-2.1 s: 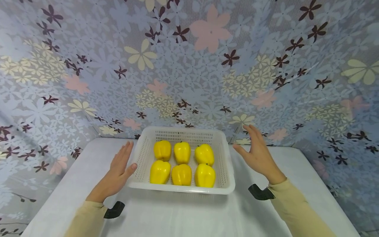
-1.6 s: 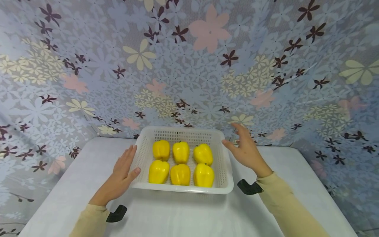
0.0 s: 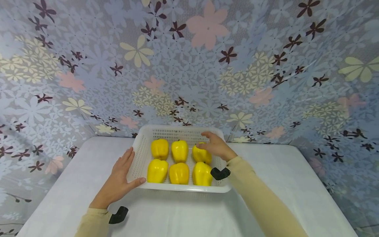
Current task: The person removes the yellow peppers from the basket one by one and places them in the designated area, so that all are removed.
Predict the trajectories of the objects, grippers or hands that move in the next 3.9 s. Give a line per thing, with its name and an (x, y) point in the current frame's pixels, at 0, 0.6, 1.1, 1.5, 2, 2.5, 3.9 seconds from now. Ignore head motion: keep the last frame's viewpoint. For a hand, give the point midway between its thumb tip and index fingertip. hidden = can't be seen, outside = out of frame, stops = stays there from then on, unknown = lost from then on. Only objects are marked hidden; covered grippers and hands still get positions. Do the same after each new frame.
yellow bell pepper: (202, 153) (202, 153) (201, 152) (201, 153) (200, 151) (202, 147) (218, 141)
right hand: (204, 139) (200, 146) (202, 150) (202, 150) (202, 148) (205, 144) (224, 136)

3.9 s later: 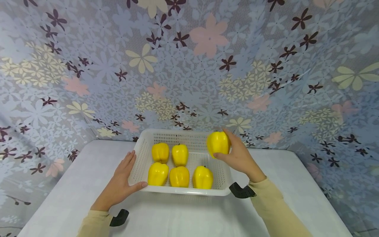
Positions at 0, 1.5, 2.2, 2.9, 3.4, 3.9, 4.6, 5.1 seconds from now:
yellow bell pepper: (218, 145) (241, 150) (241, 154) (238, 157) stops
right hand: (224, 140) (246, 145) (245, 150) (243, 152) stops

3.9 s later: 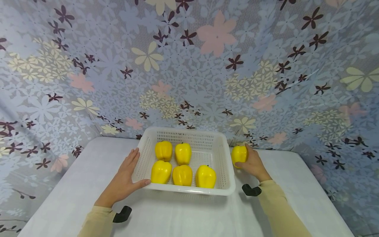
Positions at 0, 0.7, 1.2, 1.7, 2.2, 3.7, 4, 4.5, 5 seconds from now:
right hand: (245, 153) (245, 153) (245, 153) (251, 150) (252, 142) (217, 134) (211, 134) (202, 135) (196, 138)

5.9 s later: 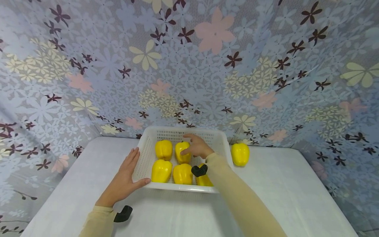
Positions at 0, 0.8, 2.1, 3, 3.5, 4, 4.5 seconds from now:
yellow bell pepper: (183, 152) (183, 152) (182, 148) (184, 142) (189, 141) (196, 142) (207, 142)
right hand: (186, 144) (185, 149) (185, 146) (187, 140) (192, 139) (200, 139) (211, 140)

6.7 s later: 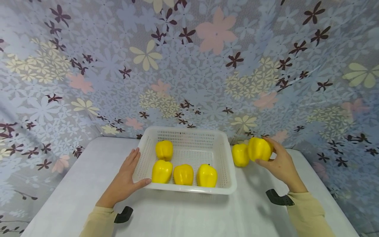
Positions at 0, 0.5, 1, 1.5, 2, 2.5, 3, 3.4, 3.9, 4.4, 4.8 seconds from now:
yellow bell pepper: (259, 149) (261, 151) (262, 151) (263, 153) (261, 156) stops
right hand: (264, 147) (266, 149) (267, 149) (266, 152) (265, 154) (264, 155) (264, 155) (265, 154) (265, 154) (268, 150) (262, 144)

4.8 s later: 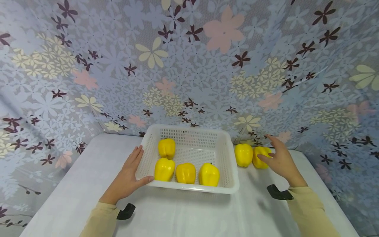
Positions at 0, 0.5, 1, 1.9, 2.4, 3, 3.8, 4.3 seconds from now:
right hand: (266, 144) (256, 141) (241, 138) (213, 135) (204, 135) (189, 138) (176, 141) (172, 142)

